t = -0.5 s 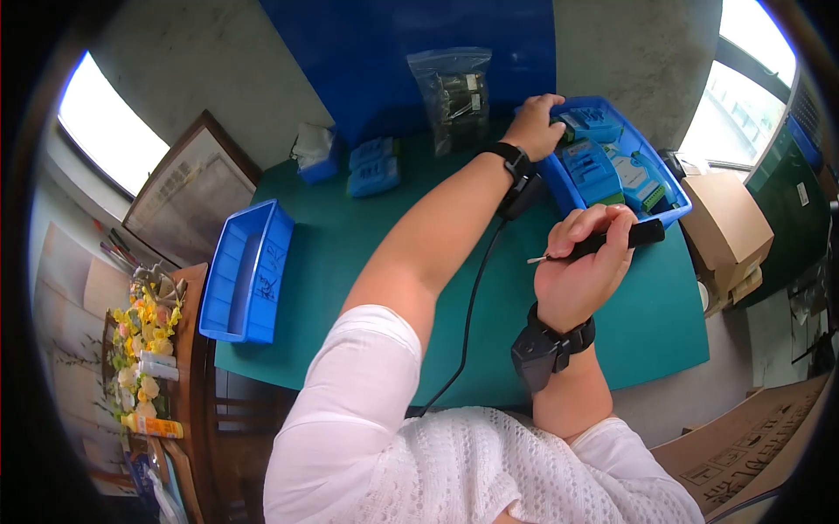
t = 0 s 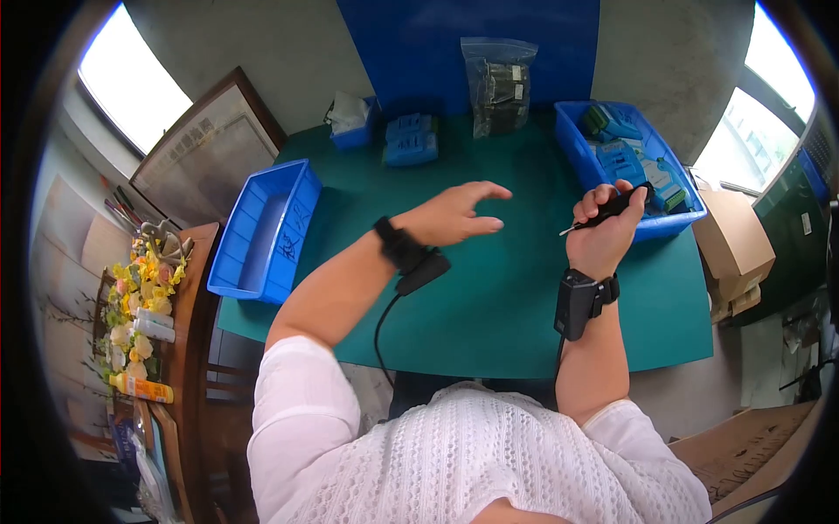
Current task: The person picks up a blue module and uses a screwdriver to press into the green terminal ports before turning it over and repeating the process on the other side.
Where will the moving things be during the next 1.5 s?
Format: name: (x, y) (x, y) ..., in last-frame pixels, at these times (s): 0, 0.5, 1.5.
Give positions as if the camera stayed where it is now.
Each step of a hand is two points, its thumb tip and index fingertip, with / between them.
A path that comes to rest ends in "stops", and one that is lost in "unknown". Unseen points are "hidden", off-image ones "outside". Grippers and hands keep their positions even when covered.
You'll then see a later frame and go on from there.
black-handled screwdriver: (610, 208) (530, 206) hidden
left hand: (495, 223)/(506, 193) (326, 200)/(330, 184) (373, 205)/(373, 190)
right hand: (642, 188)/(620, 185) (532, 176)/(521, 170) (564, 188)/(552, 170)

